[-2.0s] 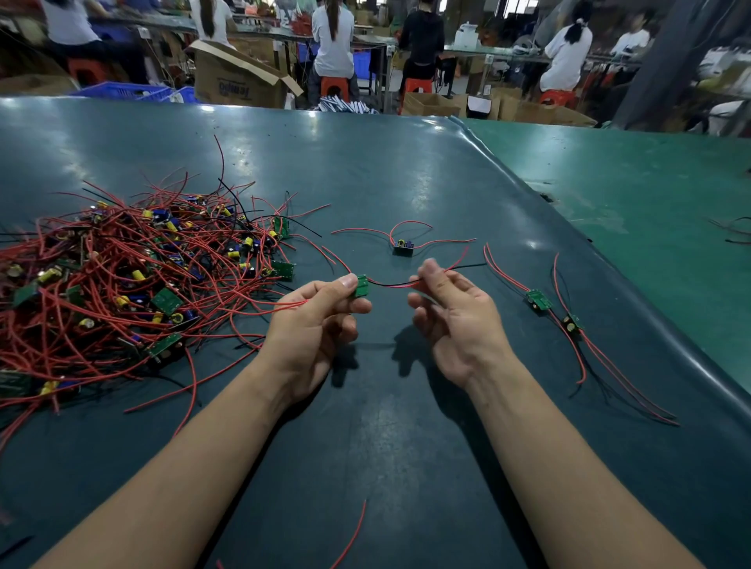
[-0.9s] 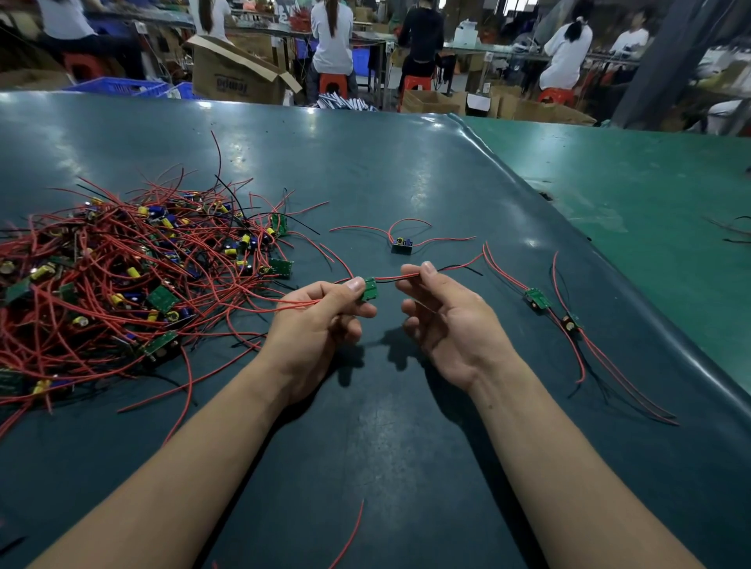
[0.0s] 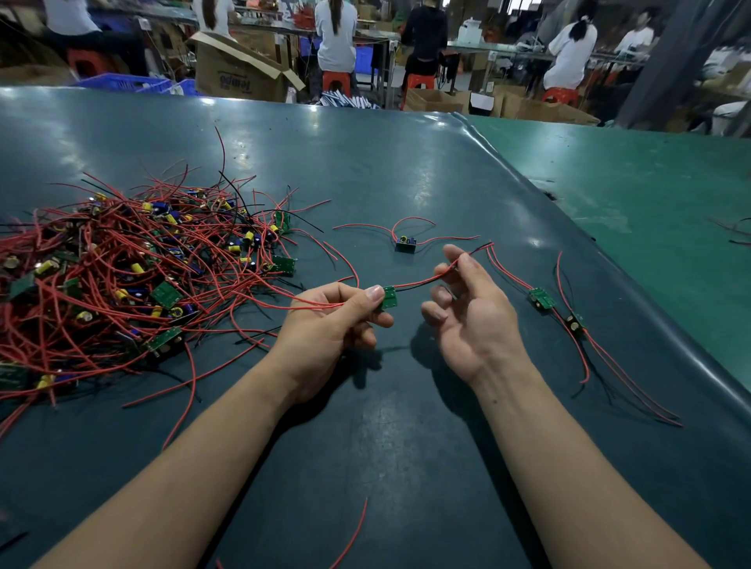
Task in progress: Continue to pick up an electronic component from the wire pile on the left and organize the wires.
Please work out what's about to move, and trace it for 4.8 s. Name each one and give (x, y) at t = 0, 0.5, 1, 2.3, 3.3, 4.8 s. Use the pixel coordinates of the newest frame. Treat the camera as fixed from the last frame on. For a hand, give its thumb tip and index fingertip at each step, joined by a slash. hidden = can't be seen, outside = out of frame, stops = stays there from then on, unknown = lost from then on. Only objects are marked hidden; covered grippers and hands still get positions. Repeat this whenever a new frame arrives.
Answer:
green circuit board with red and black wires: (388, 297) (385, 296) (378, 294) (375, 290) (529, 289) (523, 293)
left hand: (381, 291)/(373, 306) (376, 290)/(372, 307) (372, 286)/(372, 303) (371, 286)/(366, 302) (343, 259)/(356, 277) (329, 260)/(318, 218)
right hand: (454, 256)/(442, 250) (458, 272)/(459, 252) (386, 293)/(376, 290) (475, 250)/(467, 255) (488, 273)/(484, 287) (392, 272)/(384, 278)

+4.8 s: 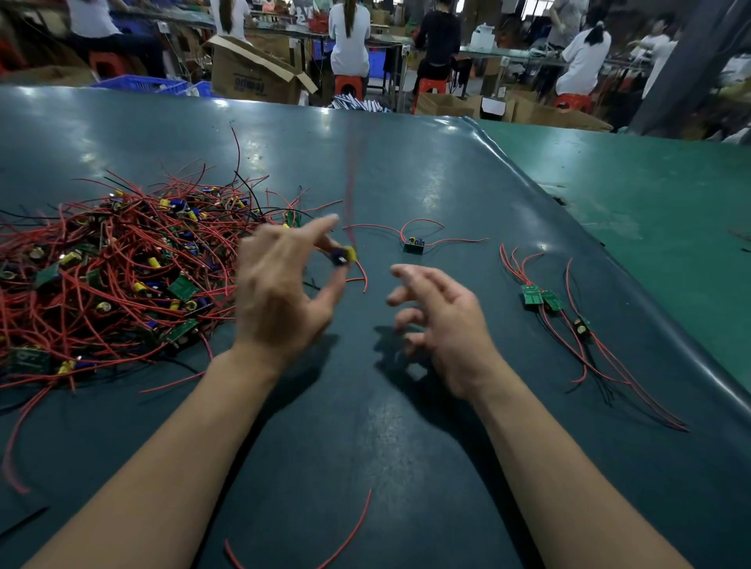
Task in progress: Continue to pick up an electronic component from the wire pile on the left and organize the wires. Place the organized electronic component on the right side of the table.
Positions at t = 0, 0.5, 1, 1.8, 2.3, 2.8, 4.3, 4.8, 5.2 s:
small circuit board with red wires: (341, 255) (406, 281) (384, 283) (434, 229) (403, 232) (375, 235) stops
green circuit board with red and black wires: (293, 263) (293, 263) (293, 263) (293, 263) (293, 263) hidden (408, 236) (391, 229) (391, 229)
left hand: (339, 258)/(330, 217) (407, 300)/(394, 306) (374, 276)/(380, 289) (377, 276)/(387, 303) (374, 285)/(380, 304) (349, 286)/(359, 272) (362, 276)/(367, 280) (350, 292)/(362, 287) (359, 289)/(372, 288)
right hand: (400, 271)/(392, 276) (414, 269)/(395, 268) (408, 270)/(395, 279) (444, 234)/(441, 237) (325, 231)/(325, 234) (285, 268)/(288, 255) (406, 233)/(415, 232) (182, 262)/(186, 262) (181, 307)/(170, 282)

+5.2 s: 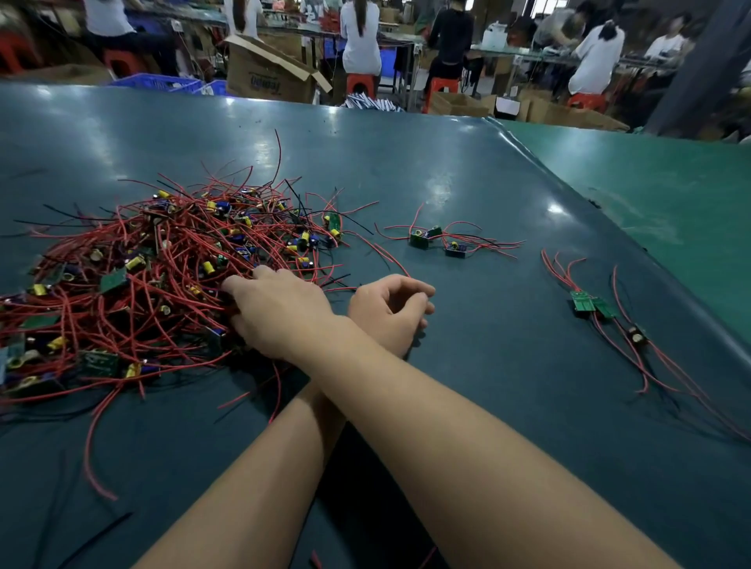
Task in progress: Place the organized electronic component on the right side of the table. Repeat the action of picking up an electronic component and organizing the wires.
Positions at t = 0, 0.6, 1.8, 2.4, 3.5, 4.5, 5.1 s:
green circuit board with red and black wires: hidden hidden (439, 289) (439, 291) (420, 277) (434, 347) (442, 340)
left hand: (415, 295)/(430, 294) (441, 321)/(447, 315) (435, 306)/(437, 279) (434, 309)/(438, 283) (419, 290)/(417, 271) (467, 308)/(471, 350) (468, 321)/(483, 355)
right hand: (238, 310)/(225, 285) (318, 224)/(317, 213) (460, 276)/(454, 288) (451, 281)/(445, 291) (538, 268)/(539, 280) (443, 308)/(435, 325) (463, 309)/(434, 318)

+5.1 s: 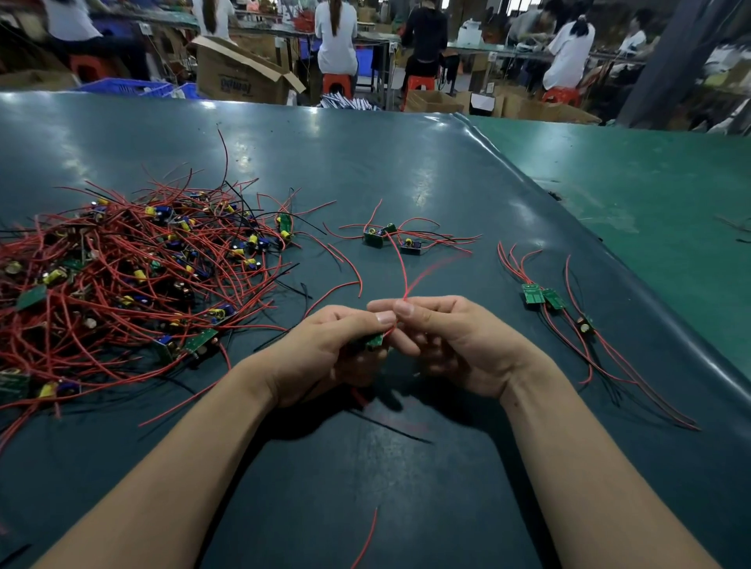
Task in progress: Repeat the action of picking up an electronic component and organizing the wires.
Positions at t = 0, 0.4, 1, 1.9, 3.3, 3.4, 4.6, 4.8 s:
green circuit board with red and black wires: (372, 341) (364, 328) (364, 330) (364, 333) (553, 244) (543, 261) (582, 329) (582, 329)
left hand: (400, 319)/(416, 355) (387, 303)/(395, 322) (389, 308)/(395, 330) (388, 308)/(400, 328) (303, 258)/(309, 246) (314, 265)/(318, 249) (275, 249)/(262, 236) (348, 271)/(339, 245)
right hand: (395, 308)/(369, 318) (403, 274)/(395, 288) (460, 258)/(460, 270) (406, 287)/(407, 293) (545, 244)/(535, 260) (533, 262)/(509, 277) (442, 281)/(429, 284) (373, 283)/(349, 313)

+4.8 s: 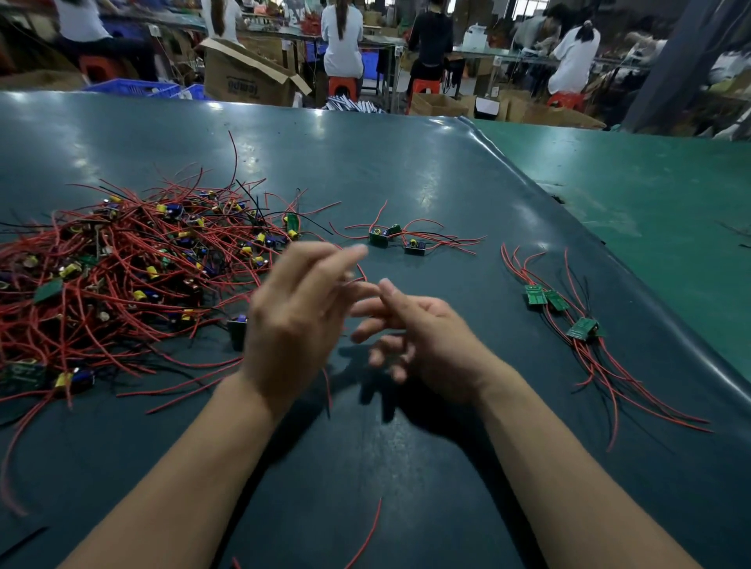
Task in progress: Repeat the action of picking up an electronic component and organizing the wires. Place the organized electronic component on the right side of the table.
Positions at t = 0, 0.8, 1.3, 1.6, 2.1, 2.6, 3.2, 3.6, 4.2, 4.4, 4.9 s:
green circuit board with red and black wires: hidden hidden (377, 287) (387, 286) (385, 286) (381, 283) (382, 287) (386, 288) (382, 285) (388, 289) (341, 269)
left hand: (355, 269)/(347, 243) (245, 246)/(285, 248) (369, 278)/(374, 287) (373, 285)/(367, 279) (383, 300)/(377, 278) (379, 297)/(374, 276) (377, 298)/(372, 277) (381, 301)/(376, 278) (379, 298)/(372, 277) (383, 301)/(377, 280) (334, 261)/(333, 243)
right hand: (379, 281)/(355, 309) (339, 335)/(339, 330) (391, 288)/(380, 274) (399, 281)/(396, 273) (404, 277)/(399, 282) (466, 263)/(457, 266) (469, 262)/(460, 270) (488, 252)/(491, 271) (414, 273)/(413, 275) (430, 268)/(437, 273) (480, 252)/(486, 256)

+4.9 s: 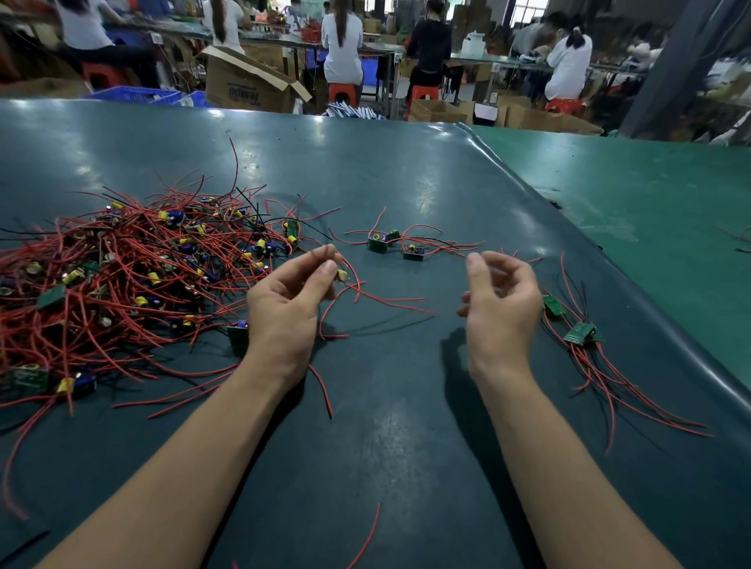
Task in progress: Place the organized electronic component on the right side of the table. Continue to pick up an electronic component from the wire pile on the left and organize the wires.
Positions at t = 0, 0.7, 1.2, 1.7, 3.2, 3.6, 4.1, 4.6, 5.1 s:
green circuit board with red and black wires: (340, 275) (392, 318) (392, 329) (386, 329) (380, 320) (358, 288) (396, 294) (531, 300) (531, 300)
left hand: (334, 267)/(332, 249) (387, 309)/(382, 300) (396, 314)/(400, 320) (397, 311)/(397, 324) (385, 305)/(392, 318) (356, 275)/(362, 281) (367, 279)/(380, 279) (330, 278)/(335, 266) (262, 302)/(233, 285)
right hand: (477, 257)/(483, 261) (391, 284)/(386, 293) (390, 293)/(390, 308) (457, 266)/(463, 281) (467, 264)/(465, 271) (404, 287)/(413, 309) (389, 293)/(388, 303) (507, 280)/(502, 290) (466, 272)/(458, 281)

